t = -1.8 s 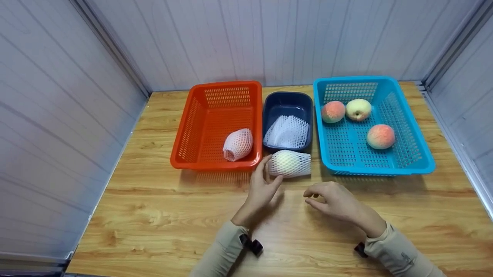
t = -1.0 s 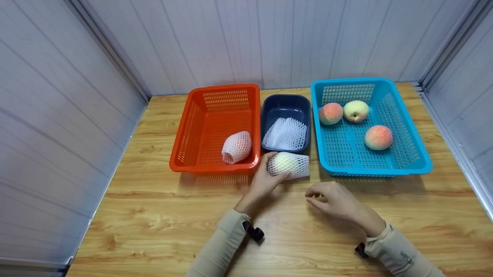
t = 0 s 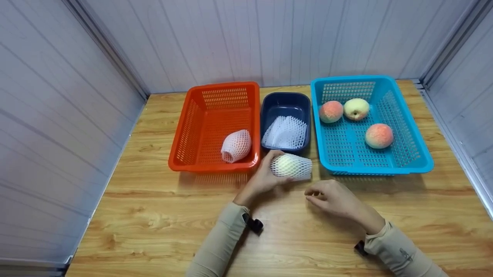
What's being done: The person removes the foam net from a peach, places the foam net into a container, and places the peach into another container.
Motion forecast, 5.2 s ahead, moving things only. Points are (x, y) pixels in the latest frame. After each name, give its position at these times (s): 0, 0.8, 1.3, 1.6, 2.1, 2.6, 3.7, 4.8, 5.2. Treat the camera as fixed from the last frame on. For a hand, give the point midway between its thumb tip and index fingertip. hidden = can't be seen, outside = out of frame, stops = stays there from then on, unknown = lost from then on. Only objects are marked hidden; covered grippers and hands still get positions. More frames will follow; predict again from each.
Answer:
pale yellow peach: (287, 166) (287, 174) (285, 181) (285, 180) (287, 183) (291, 183) (295, 184) (310, 187) (318, 185)
white foam net: (292, 168) (291, 176) (290, 183) (290, 183) (292, 186) (294, 185) (298, 186) (292, 188) (288, 184)
left hand: (286, 165) (284, 173) (282, 178) (283, 178) (286, 181) (282, 174) (280, 168) (273, 173) (267, 173)
right hand: (304, 195) (312, 186) (309, 183) (305, 184) (293, 186) (295, 184) (302, 186) (313, 187) (318, 188)

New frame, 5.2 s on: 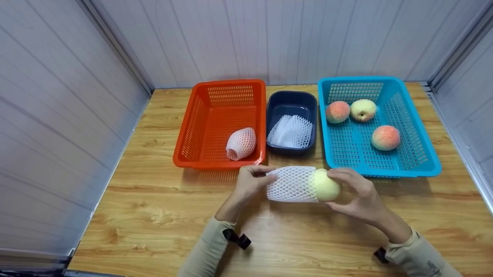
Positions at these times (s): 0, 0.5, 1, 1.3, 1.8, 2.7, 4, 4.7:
pale yellow peach: (324, 185) (335, 184) (343, 183) (344, 183) (340, 184) (340, 186) (341, 186) (345, 180)
white foam net: (293, 184) (292, 181) (288, 147) (294, 128) (294, 113) (289, 125) (288, 129) (290, 123)
left hand: (272, 172) (270, 170) (268, 153) (280, 140) (295, 125) (297, 141) (303, 147) (303, 144)
right hand: (324, 188) (335, 186) (343, 186) (345, 186) (341, 187) (339, 188) (341, 189) (346, 182)

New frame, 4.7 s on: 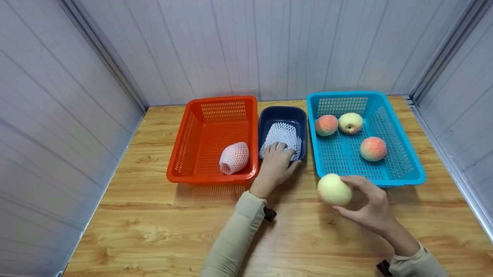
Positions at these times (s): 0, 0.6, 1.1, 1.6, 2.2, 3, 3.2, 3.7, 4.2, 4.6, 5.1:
pale yellow peach: (335, 190) (346, 165) (348, 129) (344, 120) (346, 132) (342, 139) (343, 140) (342, 140) (346, 141) stops
left hand: (295, 157) (309, 167) (323, 179) (324, 180) (323, 178) (322, 178) stops
right hand: (336, 193) (347, 166) (349, 127) (341, 116) (343, 126) (338, 132) (338, 133) (338, 132) (341, 132) (342, 127) (345, 118)

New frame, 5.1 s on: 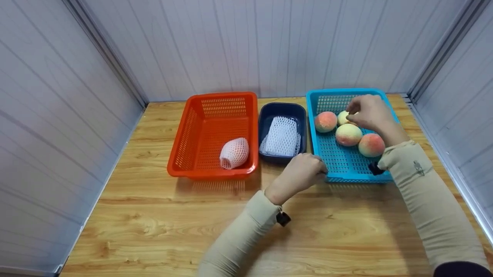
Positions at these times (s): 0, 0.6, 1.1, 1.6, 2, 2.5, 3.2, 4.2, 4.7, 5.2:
left hand: (319, 173) (323, 173) (323, 174) (313, 170) (292, 159) (254, 133) (230, 130) unknown
right hand: (345, 114) (335, 138) (330, 152) (326, 168) (309, 178) (261, 182) (250, 171) stops

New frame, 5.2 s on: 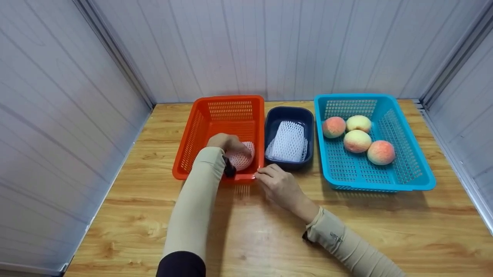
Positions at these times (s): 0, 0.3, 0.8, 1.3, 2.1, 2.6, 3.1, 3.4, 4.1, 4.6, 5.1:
pink and yellow peach: (240, 155) (238, 154) (236, 149) (244, 146) (270, 154) (284, 167) (294, 176) (296, 181) (297, 186) stops
white foam net: (240, 157) (238, 155) (236, 150) (243, 148) (274, 154) (288, 167) (297, 176) (298, 181) (299, 186) (300, 187) (301, 190)
left hand: (242, 151) (239, 149) (240, 146) (248, 145) (271, 153) (285, 166) (291, 175) (292, 180) (293, 184) (295, 186) (298, 186)
right hand: (254, 175) (253, 176) (268, 182) (284, 187) (305, 197) (309, 196) stops

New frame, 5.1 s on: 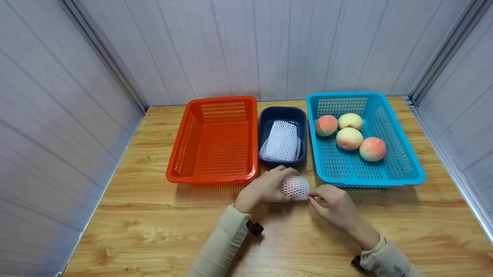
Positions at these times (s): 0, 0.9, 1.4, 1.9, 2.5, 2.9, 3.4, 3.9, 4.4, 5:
left hand: (293, 184) (291, 183) (286, 183) (278, 183) (291, 180) (297, 185) (293, 187) (285, 185) stops
right hand: (307, 195) (307, 196) (310, 199) (311, 200) (311, 202) (310, 200) (311, 197) (312, 198) (307, 194) (296, 194)

